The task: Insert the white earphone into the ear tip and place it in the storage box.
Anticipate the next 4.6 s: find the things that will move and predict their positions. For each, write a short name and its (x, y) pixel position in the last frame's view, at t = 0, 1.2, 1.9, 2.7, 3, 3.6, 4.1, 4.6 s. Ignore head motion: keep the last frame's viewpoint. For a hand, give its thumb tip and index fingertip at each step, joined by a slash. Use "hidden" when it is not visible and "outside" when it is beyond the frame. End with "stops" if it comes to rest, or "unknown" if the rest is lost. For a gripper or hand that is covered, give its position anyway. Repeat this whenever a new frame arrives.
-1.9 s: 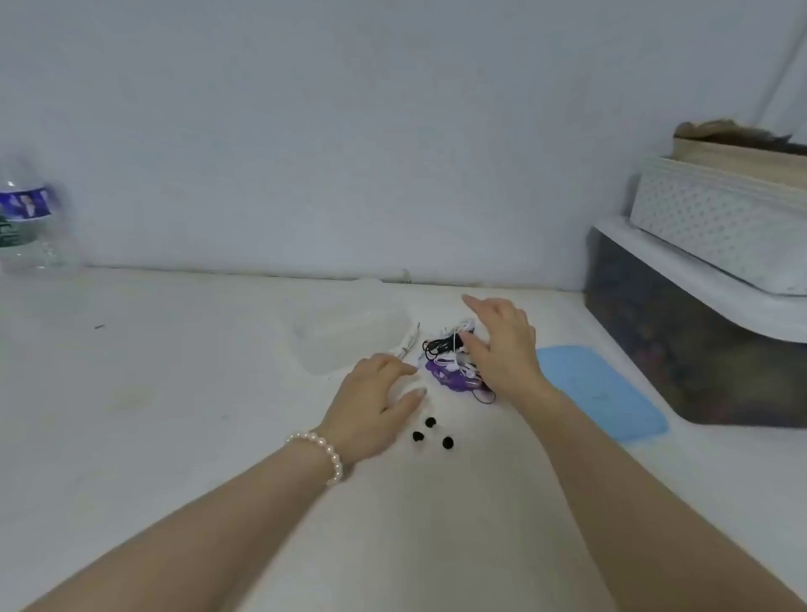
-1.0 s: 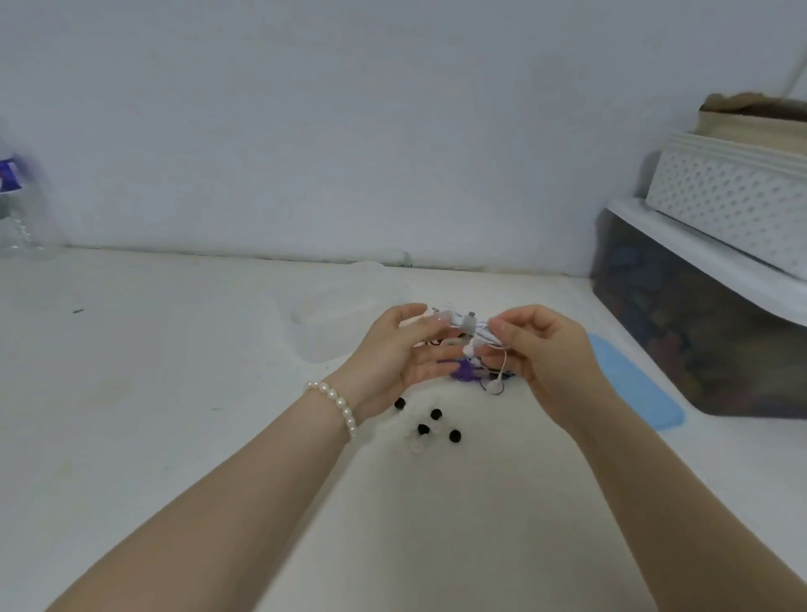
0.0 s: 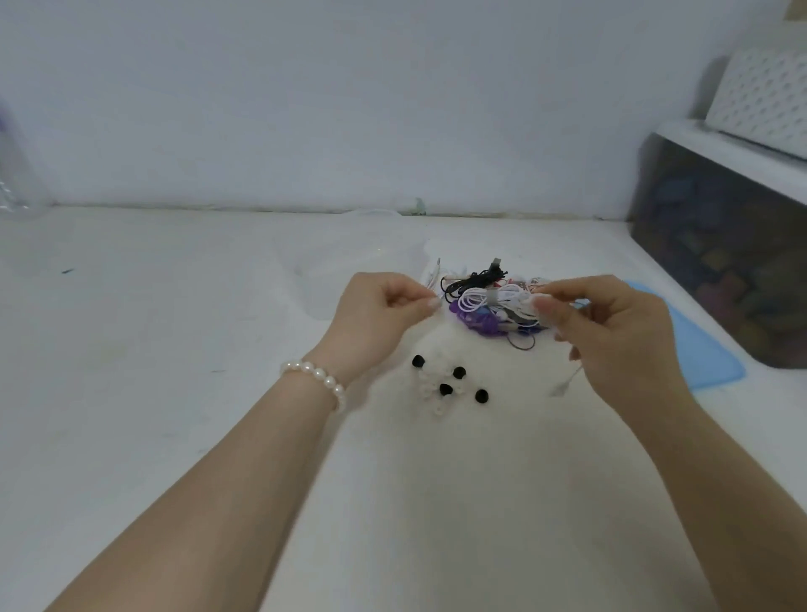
white earphones with grey strap: (564, 347) (525, 365) (509, 376) (513, 380) (517, 379) (516, 382) (537, 333) (550, 356)
white ear tip: hidden (481, 315) (481, 324) (492, 318) (498, 315) (498, 313) (604, 248) hidden
left hand: (439, 300)/(440, 300) (466, 322)/(480, 310) (473, 327)/(490, 319) (477, 328)/(498, 316) (484, 322)/(501, 312) (491, 320)/(503, 329) (590, 429)/(544, 367) (496, 333)/(510, 323)
right hand: (533, 293)/(539, 288) (504, 311)/(495, 303) (492, 321)/(489, 312) (499, 314)/(496, 310) (507, 311)/(502, 307) (512, 305)/(504, 310) (617, 243)/(595, 251) (583, 278)/(582, 284)

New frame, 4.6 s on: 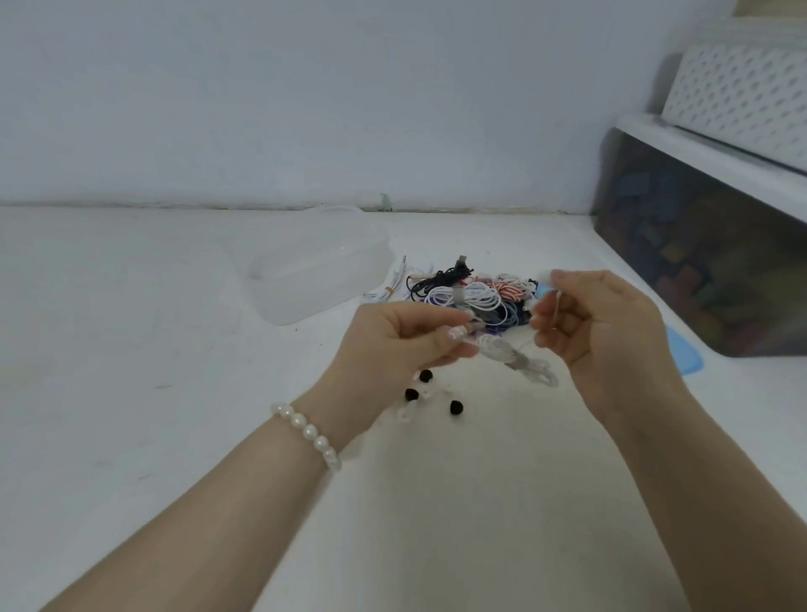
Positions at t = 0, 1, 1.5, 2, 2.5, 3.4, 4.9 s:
white earphones with grey strap: (514, 358) (506, 372) (500, 381) (511, 377) (491, 385) stops
white ear tip: hidden hidden hidden hidden (455, 318) (464, 328) (483, 308)
left hand: (459, 336)/(474, 325) (474, 338)/(482, 322) (463, 350)/(462, 348) (476, 367)/(466, 363) (450, 318)/(458, 315) (459, 326)/(471, 322) (457, 318)/(486, 313)
right hand: (547, 276)/(545, 283) (504, 298)/(496, 301) (501, 308)/(501, 301) (495, 315)/(496, 308) (487, 321)/(484, 302) (471, 325)/(466, 313) (488, 305)/(487, 291)

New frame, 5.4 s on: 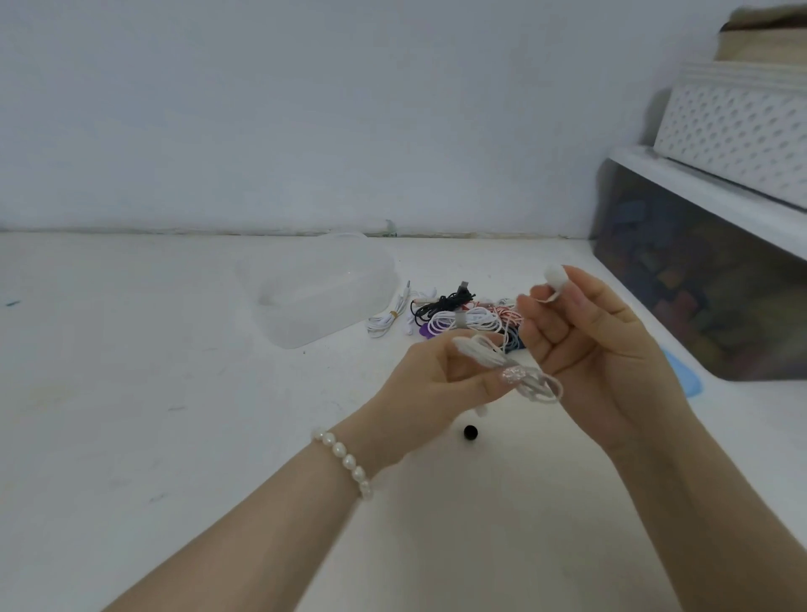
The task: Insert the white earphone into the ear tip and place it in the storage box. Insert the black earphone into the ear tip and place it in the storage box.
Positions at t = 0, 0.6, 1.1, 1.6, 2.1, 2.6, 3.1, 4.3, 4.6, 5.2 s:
white earphones with grey strap: (508, 367) (384, 301) (344, 266) (341, 274) (337, 282) stops
black earphones: (444, 304) (444, 304) (444, 304) (444, 304) (444, 304) (431, 310) (436, 264) (503, 336) (516, 378) (504, 367)
coiled white earphones: (462, 321) (462, 321) (462, 321) (462, 321) (462, 321) (462, 321) (455, 282) (467, 318) stops
left hand: (511, 374)/(507, 360) (384, 268)/(398, 281) (342, 248)/(337, 249) (352, 249)/(351, 239) (427, 371)/(431, 365) (387, 354)/(395, 355) (387, 339)/(397, 340) (457, 351)/(466, 332) (472, 350)/(487, 356) (457, 328)/(483, 348)
right hand: (570, 294)/(561, 280) (468, 337)/(455, 330) (481, 328)/(469, 330) (469, 357)/(462, 359) (481, 353)/(476, 354) (447, 284)/(442, 287) (458, 255)/(460, 265) (526, 330)/(478, 325) (521, 350)/(506, 365) (514, 378)/(499, 360)

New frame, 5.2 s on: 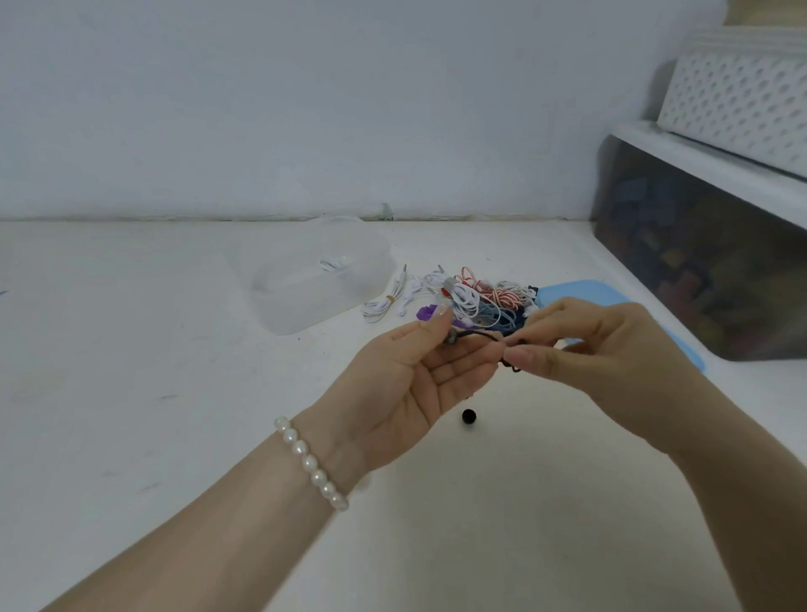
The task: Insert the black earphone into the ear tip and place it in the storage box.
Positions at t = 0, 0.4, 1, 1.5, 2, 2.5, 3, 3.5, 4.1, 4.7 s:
black earphones: (502, 348) (544, 330) (530, 385) (505, 383) (505, 394) (504, 393) (510, 392) (503, 394) (490, 385) (506, 369)
black ear tip: (468, 416) (468, 416) (465, 374) (462, 331) (472, 338) (473, 340) (481, 337) (485, 337) (487, 327) (520, 306)
left hand: (453, 309)/(481, 330) (459, 330)/(463, 352) (487, 400)/(486, 393) (455, 339)/(473, 326) (466, 339)/(478, 338) (463, 340)/(482, 340) (470, 344)/(489, 340) (477, 345)/(494, 338) (471, 342)/(492, 324) (450, 358)/(468, 326)
right hand: (513, 360)/(497, 341) (566, 267)/(552, 289) (508, 344)/(499, 330) (495, 342)/(493, 322) (485, 347)/(483, 316) (482, 345)/(486, 326) (494, 340)/(485, 315) (491, 341)/(486, 316) (494, 337)/(496, 321) (534, 315)/(519, 315)

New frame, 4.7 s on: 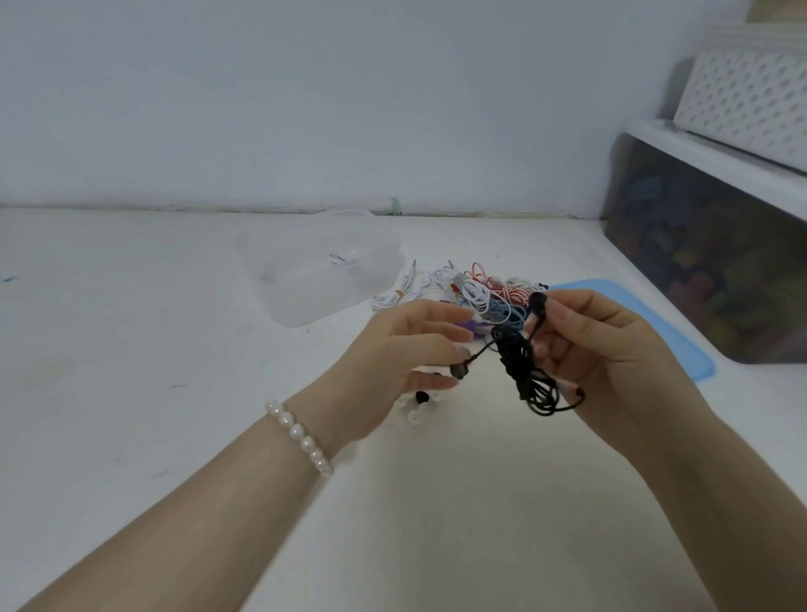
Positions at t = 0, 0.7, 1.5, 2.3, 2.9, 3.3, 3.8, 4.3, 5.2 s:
black earphones: (522, 365) (504, 429) (513, 383) (504, 403) (493, 411) stops
black ear tip: (537, 302) (519, 383) (534, 340) (528, 367) (515, 375) (516, 371) (518, 379) stops
black ear tip: hidden hidden (394, 369) (394, 346) (479, 345) (481, 343) (485, 344) stops
left hand: (464, 353)/(482, 322) (489, 372)/(499, 358) (404, 305)/(411, 303) (394, 342)/(402, 340) (472, 360)/(491, 338) (479, 359)/(489, 341) (473, 352)/(489, 337) (479, 357)/(494, 340) (479, 356)/(495, 344)
right hand: (551, 311)/(535, 311) (522, 401)/(509, 392) (531, 304)/(527, 295) (502, 329)/(500, 319) (501, 357)/(498, 327) (507, 356)/(505, 325) (499, 356)/(496, 333) (488, 357)/(493, 341) (493, 348)/(496, 332)

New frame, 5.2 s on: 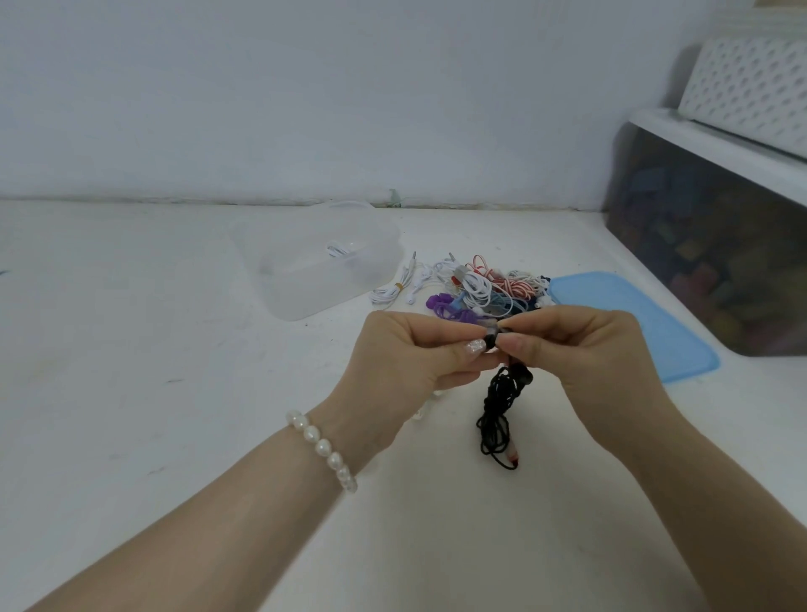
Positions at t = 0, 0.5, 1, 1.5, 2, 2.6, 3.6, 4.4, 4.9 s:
black ear tip: (522, 375) (529, 384) (532, 389) hidden hidden (519, 370) (520, 376) stops
left hand: (482, 349)/(499, 337) (482, 353)/(497, 343) (487, 354)/(497, 337) (493, 354)/(494, 335) (486, 345)/(484, 320) (482, 331)/(500, 323) (480, 327)/(500, 323) (480, 336)/(507, 330) (487, 340)/(522, 337)
right hand: (496, 341)/(499, 325) (491, 354)/(495, 337) (491, 354)/(499, 339) (483, 345)/(492, 333) (488, 342)/(485, 323) (524, 340)/(497, 318) (508, 334)/(496, 315) (491, 335)/(492, 326) (486, 336)/(492, 323)

